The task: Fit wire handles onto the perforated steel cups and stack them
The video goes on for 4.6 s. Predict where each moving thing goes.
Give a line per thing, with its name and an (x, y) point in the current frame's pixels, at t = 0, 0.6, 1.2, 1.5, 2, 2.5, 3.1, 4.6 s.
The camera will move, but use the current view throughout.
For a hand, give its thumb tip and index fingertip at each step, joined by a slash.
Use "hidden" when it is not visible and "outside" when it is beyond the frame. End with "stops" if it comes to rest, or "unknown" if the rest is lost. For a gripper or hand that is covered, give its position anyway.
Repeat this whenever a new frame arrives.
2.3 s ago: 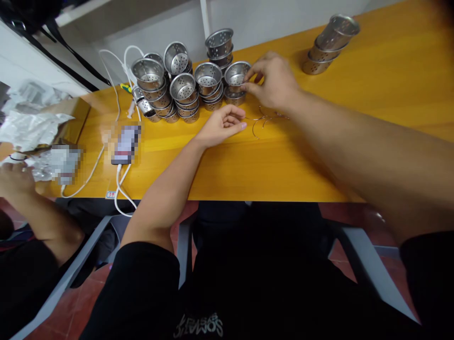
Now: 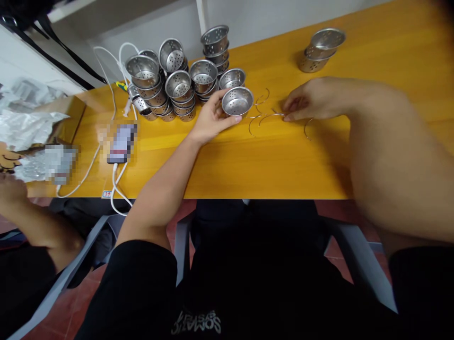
perforated steel cup: (237, 102) (238, 103) (232, 105) (230, 107) (230, 104) (235, 104) (242, 109) (239, 111)
curved wire handle: (279, 114) (276, 118) (272, 101) (266, 95) (260, 97) (255, 101) (253, 98) (245, 109)
left hand: (243, 118)/(234, 91) (241, 118)/(235, 92) (238, 124)/(234, 93) (238, 126)/(233, 94) (237, 122)/(229, 85) (242, 120)/(231, 85) (250, 129)/(241, 89) (246, 130)/(243, 98)
right hand: (286, 119)/(286, 115) (277, 126)/(287, 123) (277, 106)/(274, 101) (274, 94)/(270, 93) (257, 95)/(259, 92) (246, 92)/(252, 96) (243, 99)/(249, 102) (239, 116)/(251, 110)

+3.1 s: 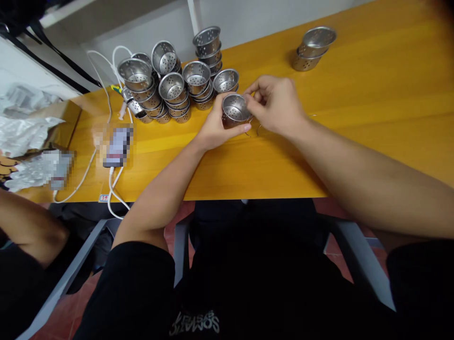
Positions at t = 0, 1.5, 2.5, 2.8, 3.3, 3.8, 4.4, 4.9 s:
perforated steel cup: (236, 110) (233, 111) (229, 108) (229, 108) (241, 69) (225, 70) (225, 75) (225, 75)
curved wire handle: (246, 98) (238, 110) (237, 106) hidden hidden hidden hidden hidden
left hand: (245, 129)/(235, 90) (241, 130)/(237, 99) (240, 122)/(231, 95) (241, 122)/(232, 95) (239, 120)/(232, 97) (235, 125)/(235, 113) stops
right hand: (236, 100)/(243, 102) (232, 117)/(245, 111) (238, 119)/(239, 113) (236, 126)/(233, 119) (242, 88)/(249, 83) (222, 84)/(231, 79) (253, 66)/(255, 48) (302, 66)/(317, 60)

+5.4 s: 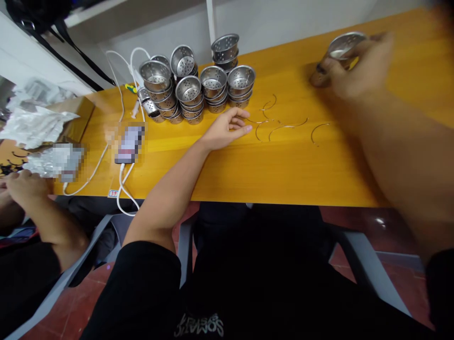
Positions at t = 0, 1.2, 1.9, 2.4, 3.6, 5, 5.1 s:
curved wire handle: (297, 125) (297, 125) (273, 114) (275, 111) (279, 97) (271, 102) (271, 101)
left hand: (248, 129)/(248, 118) (254, 129)/(246, 104) (254, 129)/(246, 104) (254, 129)/(247, 104) (249, 130)/(246, 99) stops

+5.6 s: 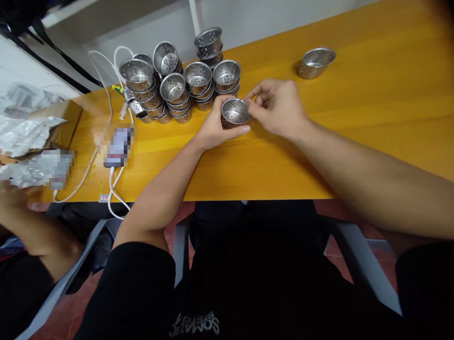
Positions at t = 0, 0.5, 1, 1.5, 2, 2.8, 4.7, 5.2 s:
perforated steel cup: (236, 113) (231, 114) (234, 115) (233, 116) (233, 116) (231, 111) (229, 69) (229, 69)
tall stack of steel cups: (209, 46) (209, 46) (209, 46) (209, 46) (209, 46) (209, 46) (226, 45) (273, 41)
curved wire handle: (245, 102) (240, 107) (238, 117) (237, 119) (240, 113) hidden hidden hidden
left hand: (246, 132)/(236, 95) (243, 121)/(237, 104) (245, 132)/(239, 104) (245, 132)/(238, 105) (244, 130)/(234, 105) (241, 126)/(234, 96) (236, 122)/(234, 107) (237, 122)/(234, 108)
right hand: (235, 104)/(246, 105) (240, 112)/(241, 111) (242, 122)/(247, 116) (241, 125)/(245, 115) (242, 118)/(239, 109) (239, 131)/(237, 120) (230, 14)/(240, 36) outside/(303, 11)

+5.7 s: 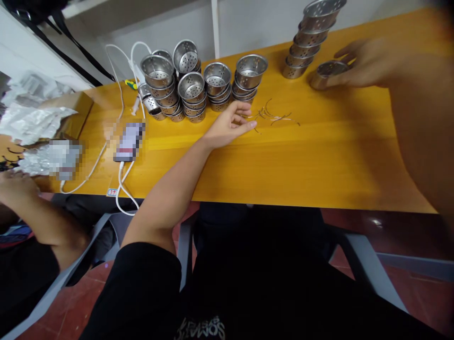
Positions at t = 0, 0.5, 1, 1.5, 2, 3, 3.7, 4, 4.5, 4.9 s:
perforated steel cup: (330, 74) (257, 116) (247, 112) (248, 112) (248, 113) (247, 112) (245, 110) (245, 109) (248, 112) (250, 112)
curved wire handle: (265, 111) (266, 112) (267, 113) (268, 114) (271, 117) hidden (269, 113) (269, 104) (261, 100) (260, 101)
left hand: (252, 125)/(250, 110) (257, 135)/(254, 100) (251, 126)/(248, 98) (251, 128)/(248, 98) (251, 130)/(248, 100) (252, 129)/(247, 101) (250, 125)/(243, 98) (249, 127)/(242, 98) (253, 126)/(248, 99) (255, 127)/(250, 95)
right hand: (308, 88)/(329, 59) (253, 134)/(249, 104) (261, 120)/(268, 114) (273, 121)/(274, 121) (280, 126)/(278, 127) unknown

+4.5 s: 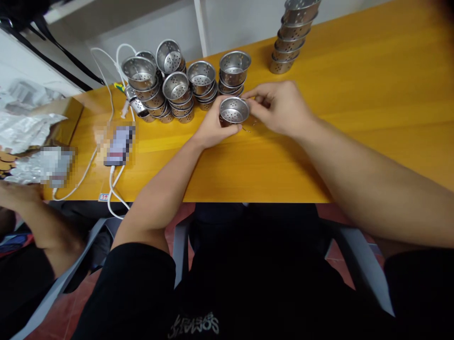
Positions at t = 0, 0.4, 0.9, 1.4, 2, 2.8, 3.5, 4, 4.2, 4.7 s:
perforated steel cup: (234, 111) (236, 111) (234, 111) (235, 113) (235, 113) (231, 109) (232, 112) (231, 111) (230, 111) (275, 77)
curved wire handle: (245, 98) (246, 100) (240, 107) (237, 114) (238, 116) (239, 108) hidden hidden hidden hidden
left hand: (240, 125)/(235, 98) (243, 126)/(237, 94) (245, 124)/(238, 101) (245, 129)/(239, 100) (244, 129)/(239, 100) (241, 125)/(233, 94) (241, 128)/(233, 99) (240, 123)/(235, 100) (241, 121)/(235, 100) (238, 115)/(233, 98)
right hand: (246, 103)/(239, 103) (240, 109)/(238, 94) (236, 106)/(239, 109) (239, 117)/(248, 112) (238, 121)/(246, 116) (237, 122)/(237, 115) (236, 127)/(230, 122) (235, 130)/(230, 116) (233, 129)/(233, 117) (271, 92)/(278, 83)

